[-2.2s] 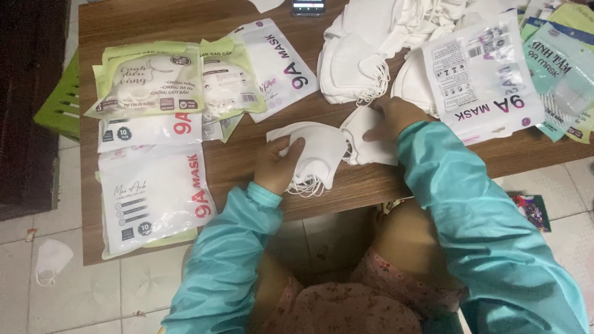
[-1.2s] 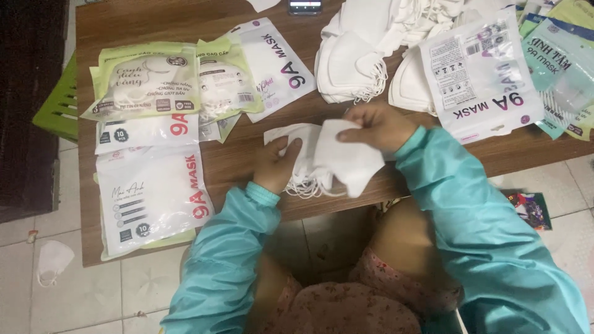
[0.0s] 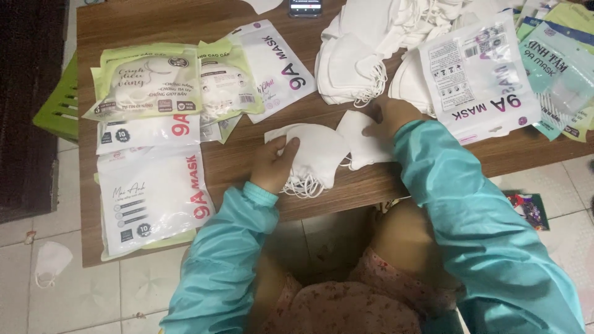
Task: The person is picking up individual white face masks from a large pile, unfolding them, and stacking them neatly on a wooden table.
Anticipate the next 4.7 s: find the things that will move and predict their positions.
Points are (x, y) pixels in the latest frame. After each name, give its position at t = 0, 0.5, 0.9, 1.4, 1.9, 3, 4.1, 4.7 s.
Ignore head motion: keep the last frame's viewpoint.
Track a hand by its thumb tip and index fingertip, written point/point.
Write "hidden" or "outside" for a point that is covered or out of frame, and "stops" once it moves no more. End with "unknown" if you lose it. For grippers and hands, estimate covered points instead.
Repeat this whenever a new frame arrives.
stack of white face masks: (314, 156) (306, 156) (303, 150) (312, 154) (309, 145) (309, 150) (284, 138) (301, 156)
white face mask: (366, 139) (365, 126) (369, 120) (333, 147) hidden hidden hidden hidden
small pile of white face masks: hidden hidden hidden hidden hidden hidden (370, 143) (388, 147)
left hand: (299, 136)/(288, 139) (291, 137)/(279, 138) (287, 134)/(285, 133) (291, 134)/(301, 137) (280, 126)/(282, 124) (293, 131)/(282, 120) (257, 125)/(257, 120) (283, 141)/(284, 135)
right hand: (362, 133)/(373, 112) (372, 115)/(372, 104) (379, 103)/(381, 85) (332, 131)/(330, 117) (344, 142)/(331, 113) (343, 138)/(340, 126) (360, 151)/(362, 140) (368, 148)/(383, 124)

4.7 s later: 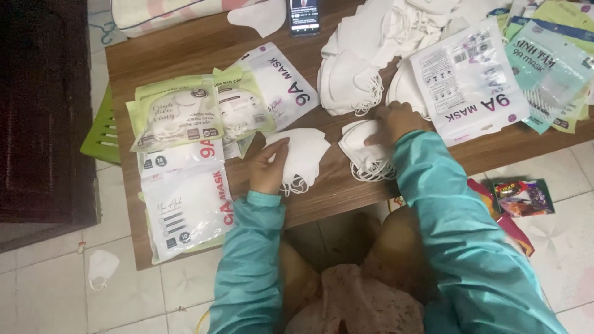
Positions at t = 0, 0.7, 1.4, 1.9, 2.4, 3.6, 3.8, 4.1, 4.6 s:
stack of white face masks: (303, 157) (297, 157) (301, 160) (308, 159) (309, 161) stops
white face mask: hidden (366, 141) (337, 143) hidden hidden hidden hidden hidden hidden
white face mask: hidden hidden hidden hidden (364, 145) (322, 159) hidden hidden hidden
left hand: (286, 146)/(286, 140) (284, 148)/(285, 142) (297, 147)/(294, 142) (286, 147)/(289, 143) (289, 146)/(292, 145) (300, 150)/(302, 149) (294, 149)/(298, 148) stops
right hand: (365, 144)/(378, 120) (383, 135)/(380, 123) (343, 133)/(344, 121) (362, 134)/(364, 115) (366, 145)/(375, 120) (336, 145)/(337, 135) (363, 138)/(366, 119) (369, 144)/(369, 122) (370, 123)/(370, 115)

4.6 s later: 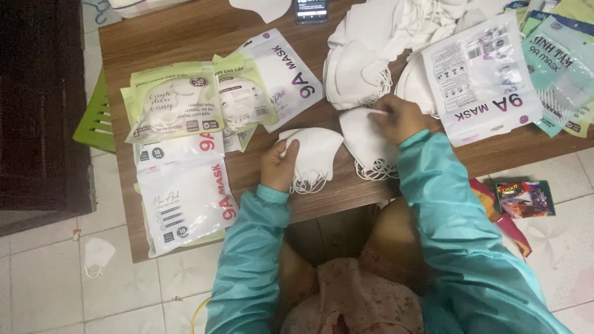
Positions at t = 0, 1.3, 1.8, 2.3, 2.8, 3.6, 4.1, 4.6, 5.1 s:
white face mask: hidden (368, 142) (368, 142) (367, 141) (351, 135) hidden hidden hidden hidden
white face mask: hidden hidden hidden hidden hidden hidden (365, 144) (364, 125) (332, 152)
right hand: (375, 117)/(375, 110) (368, 133)/(368, 115) (374, 137)/(373, 114) (377, 120)/(372, 113) (361, 118)/(362, 111) (368, 137)/(369, 117) (375, 132)/(374, 123) (376, 109)/(381, 102) (338, 136)/(340, 129)

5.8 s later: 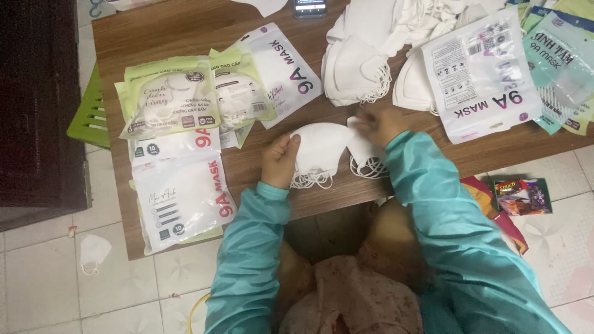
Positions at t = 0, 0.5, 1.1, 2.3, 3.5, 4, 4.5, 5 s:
stack of white face masks: (317, 151) (317, 151) (311, 150) (317, 150) (314, 156) (305, 156) (319, 160) (321, 160)
white face mask: hidden (366, 144) (369, 127) hidden hidden hidden hidden hidden
white face mask: hidden hidden hidden (367, 137) (349, 161) (336, 165) (327, 158) (332, 157)
left hand: (294, 137)/(301, 134) (293, 137)/(299, 134) (285, 136)/(290, 132) (293, 137)/(299, 133) (304, 141)/(309, 139) (316, 151)/(320, 146) (309, 147)/(312, 140) (314, 156)/(320, 144)
right hand: (358, 129)/(360, 117) (364, 136)/(368, 124) (378, 107)/(381, 98) (362, 128)/(364, 113) (344, 150)/(343, 142) (332, 152)/(334, 145) (323, 157)/(326, 110) (337, 142)/(336, 133)

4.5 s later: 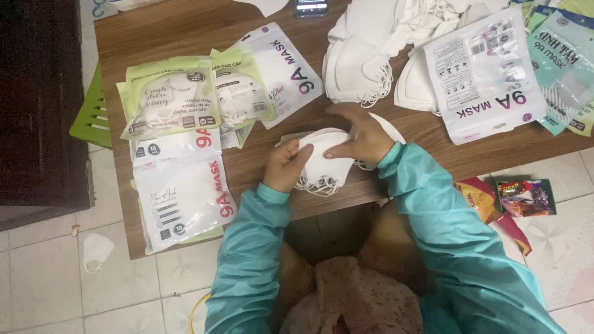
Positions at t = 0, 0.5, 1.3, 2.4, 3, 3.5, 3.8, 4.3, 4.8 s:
white face mask: (384, 135) (384, 135) (367, 142) (361, 135) (360, 135) (361, 136) (360, 138) (358, 128) (359, 113)
right hand: (324, 157)/(327, 109) (338, 142)/(338, 133) (377, 126)/(376, 118) (376, 129)/(379, 117) (376, 129)/(378, 115) (377, 129)/(380, 119) (378, 125)/(379, 120) (379, 108)/(375, 103) (381, 99)/(383, 95)

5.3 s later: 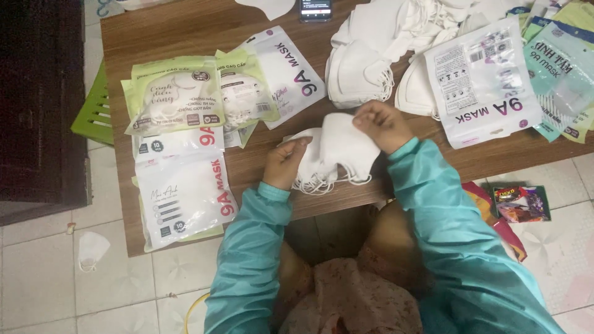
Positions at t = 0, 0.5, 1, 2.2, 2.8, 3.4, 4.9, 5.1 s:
stack of white face masks: (312, 161) (320, 163) (314, 160) (300, 142) (290, 139) (312, 147) (321, 151) (321, 151)
white face mask: (349, 145) (333, 157) (350, 126) hidden hidden hidden hidden hidden
small pile of white face masks: hidden hidden hidden hidden (326, 161) (374, 134) stops
left hand: (303, 140)/(310, 139) (304, 145)/(310, 143) (292, 139)/(298, 138) (264, 130)/(263, 134) (273, 136)/(265, 120) (297, 138)/(296, 128) (301, 139)/(305, 138) (302, 139)/(304, 138)
right hand: (356, 120)/(355, 115) (337, 134)/(338, 130) (367, 104)/(367, 99) (327, 134)/(329, 125) (324, 161)/(323, 152) (378, 137)/(387, 102) (372, 125)/(377, 106) (373, 135)/(380, 110)

